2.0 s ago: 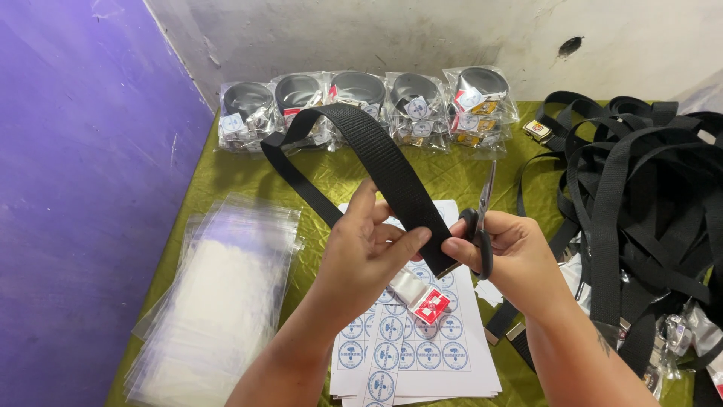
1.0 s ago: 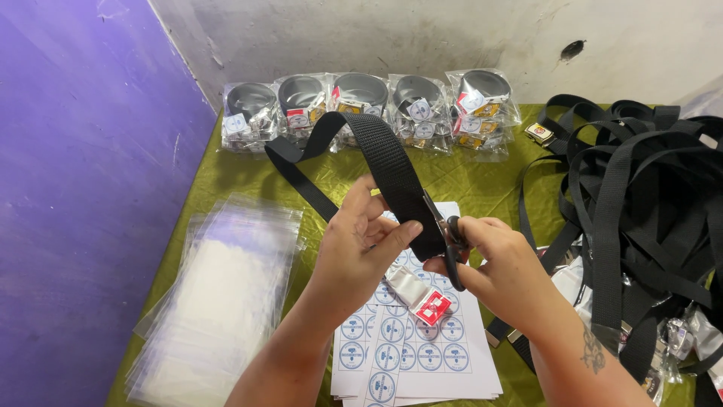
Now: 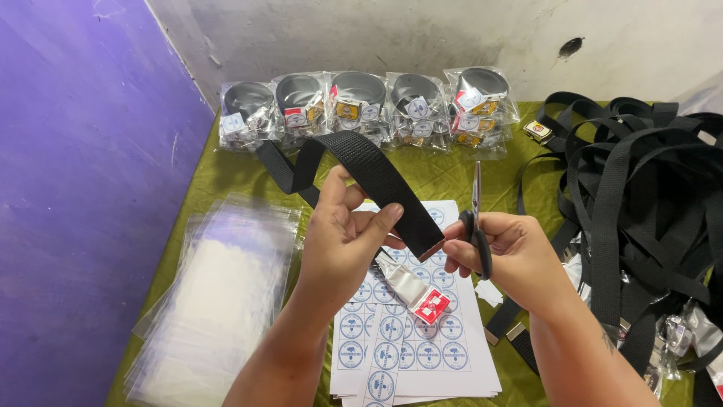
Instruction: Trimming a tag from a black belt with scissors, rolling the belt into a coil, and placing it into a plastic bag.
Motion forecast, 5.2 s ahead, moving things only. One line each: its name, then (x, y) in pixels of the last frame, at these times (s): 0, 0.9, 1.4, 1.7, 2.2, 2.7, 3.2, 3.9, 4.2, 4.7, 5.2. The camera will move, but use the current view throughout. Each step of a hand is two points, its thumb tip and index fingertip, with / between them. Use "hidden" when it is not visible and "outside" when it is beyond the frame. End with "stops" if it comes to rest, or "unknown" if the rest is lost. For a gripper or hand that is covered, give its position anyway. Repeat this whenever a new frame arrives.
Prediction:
black belt with buckle: (350, 147) (348, 142) (364, 153) (366, 161) (388, 183) (377, 164) (383, 172) (389, 171) (391, 174) (383, 173) (392, 167)
black-handled scissors: (477, 224) (448, 219) (453, 245) (453, 255) (453, 255) (452, 249) (464, 259) (517, 263) stops
left hand: (396, 210)/(379, 171) (387, 201)/(386, 177) (392, 215)/(389, 201) (399, 236)/(408, 227) (399, 228)/(402, 208) (362, 267)/(381, 245) (362, 259)/(374, 245) (383, 255)/(387, 248) (397, 282)/(390, 279) (381, 265)/(375, 257) (378, 275)/(377, 268)
right hand: (445, 250)/(443, 242) (439, 243)/(451, 239) (467, 261)/(489, 262) (447, 230)/(447, 191) (451, 245)/(462, 240) (473, 241)/(474, 235) (476, 270)/(489, 261) (457, 258)/(458, 251) (429, 257)/(412, 250) (442, 210)/(446, 201) (465, 188)/(462, 179)

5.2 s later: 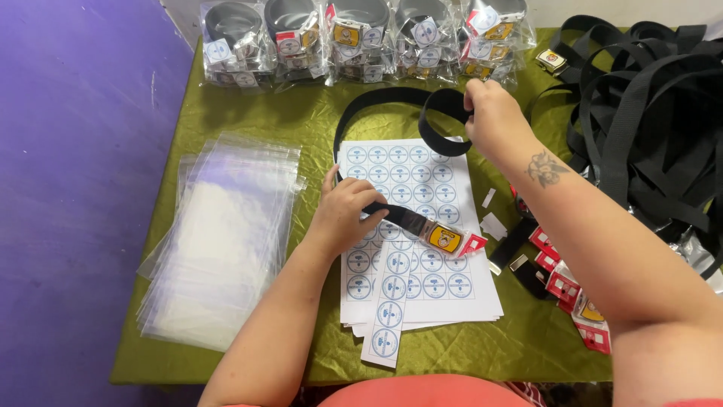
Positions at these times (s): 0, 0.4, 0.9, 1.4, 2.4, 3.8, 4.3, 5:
black belt with buckle: (398, 97) (398, 161) (416, 166) (420, 189) (419, 193) (420, 194) (421, 194) (415, 181)
left hand: (384, 212)/(384, 205) (378, 212)/(388, 205) (385, 213)/(391, 209) (396, 224)/(396, 215) (402, 217)/(407, 202) (394, 223)/(403, 209) (403, 227)/(406, 209) (398, 214)/(403, 187)
right hand: (474, 121)/(472, 110) (461, 176)/(442, 163) (430, 186)/(432, 176) (426, 194)/(414, 176) (463, 206)/(458, 193) (456, 174)/(438, 173) (456, 201)/(453, 192) (434, 191)/(430, 190)

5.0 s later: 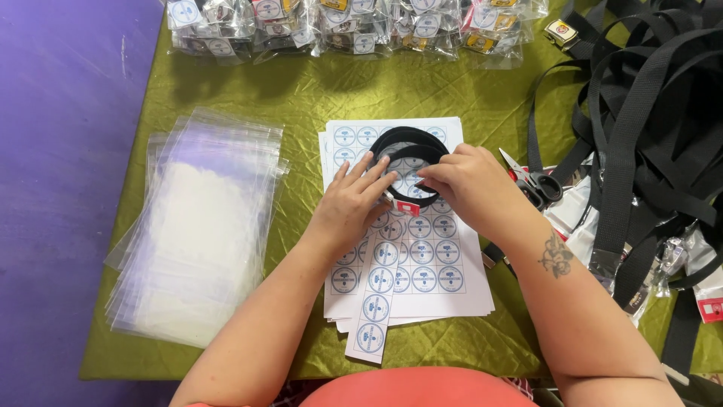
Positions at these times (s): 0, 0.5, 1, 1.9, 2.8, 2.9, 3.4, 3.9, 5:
black belt with buckle: (409, 170) (419, 174) (416, 175) (418, 173) (416, 175) (416, 175) (434, 176) (427, 167) (389, 163)
left hand: (390, 205)/(397, 176) (391, 204)/(398, 177) (393, 203)/(394, 182) (393, 206)/(396, 187) (394, 207)/(399, 189) (398, 210)/(402, 194) (409, 217)/(410, 183) (403, 201)/(388, 167) (372, 188)/(385, 179)
right hand: (429, 181)/(425, 181) (438, 188)/(424, 184) (438, 171)/(433, 160) (439, 180)/(432, 178) (434, 166)/(430, 160) (435, 166)/(431, 160) (412, 193)/(414, 167) (424, 189)/(425, 155) (405, 196)/(391, 175)

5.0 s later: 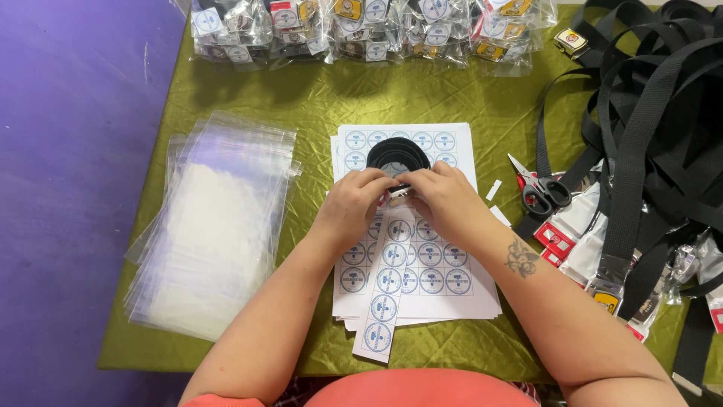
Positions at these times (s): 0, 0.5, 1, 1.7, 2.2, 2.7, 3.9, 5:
black belt with buckle: (398, 167) (435, 154) (433, 155) (458, 159) (455, 157) (459, 158) (452, 162) (448, 165)
clear plastic bag: hidden hidden hidden (246, 176) (255, 161) (330, 156) (336, 154) (330, 137)
left hand: (381, 191)/(394, 182) (399, 204)/(410, 181) (318, 170)/(299, 141) (289, 177)/(280, 165) (284, 162)/(282, 159) (378, 210)/(368, 199) (384, 204)/(386, 199) (355, 191)/(370, 174)
right hand: (413, 200)/(399, 179) (435, 187)/(431, 166) (436, 192)/(431, 166) (450, 189)/(454, 170) (444, 189)/(454, 173) (448, 187)/(459, 174) (452, 186)/(459, 176) (449, 191)/(457, 180)

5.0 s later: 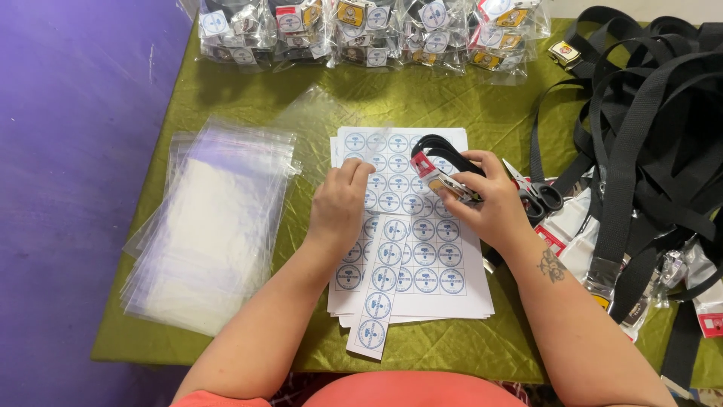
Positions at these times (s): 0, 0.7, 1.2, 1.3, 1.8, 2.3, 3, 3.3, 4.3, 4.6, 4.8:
black belt with buckle: (444, 167) (446, 166) (411, 194) (413, 192) (429, 200) (427, 185) (416, 174) (422, 181) (411, 183) stops
clear plastic bag: (330, 138) (339, 131) (358, 132) (358, 132) (377, 127) (381, 129) (375, 129) (387, 127) (357, 139) (358, 139) (364, 140)
left hand: (353, 191)/(368, 175) (348, 167)/(349, 154) (363, 180)/(376, 153) (365, 178)/(379, 151) (394, 189)/(419, 173) (416, 209)/(441, 190) (431, 226)/(460, 212) (422, 217)/(448, 199) (433, 226)/(421, 174) (422, 218)/(436, 187) (424, 219)/(441, 192)
right hand: (444, 193)/(452, 183) (445, 192)/(455, 181) (419, 215)/(416, 216) (422, 205)/(417, 212) (431, 187)/(419, 203) (438, 187)/(438, 207) (427, 202)/(430, 196) (438, 179)/(431, 195) (420, 187)/(416, 200) (426, 200)/(426, 212) (420, 198)/(419, 211)

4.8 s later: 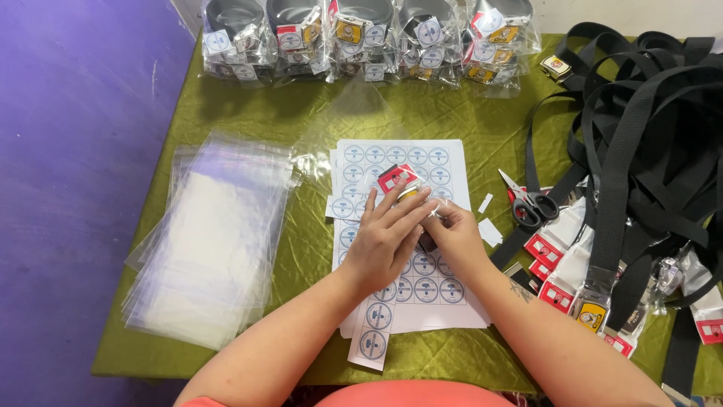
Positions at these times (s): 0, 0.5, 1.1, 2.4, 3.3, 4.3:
black belt with buckle: (407, 194) (405, 194) (405, 194) (397, 201) (403, 191) (379, 187)
clear plastic bag: (361, 153) (367, 166) (369, 162) (377, 169) (382, 177) (390, 190)
left hand: (421, 229)/(438, 203) (431, 241)/(447, 216) (427, 236)/(442, 207) (393, 199)/(384, 175) (412, 203)/(396, 187) (322, 172)/(381, 165)
right hand: (417, 208)/(417, 221) (411, 197)/(406, 211) (419, 202)/(416, 219) (401, 219)/(402, 217) (405, 221)/(412, 204) (401, 223)/(407, 203)

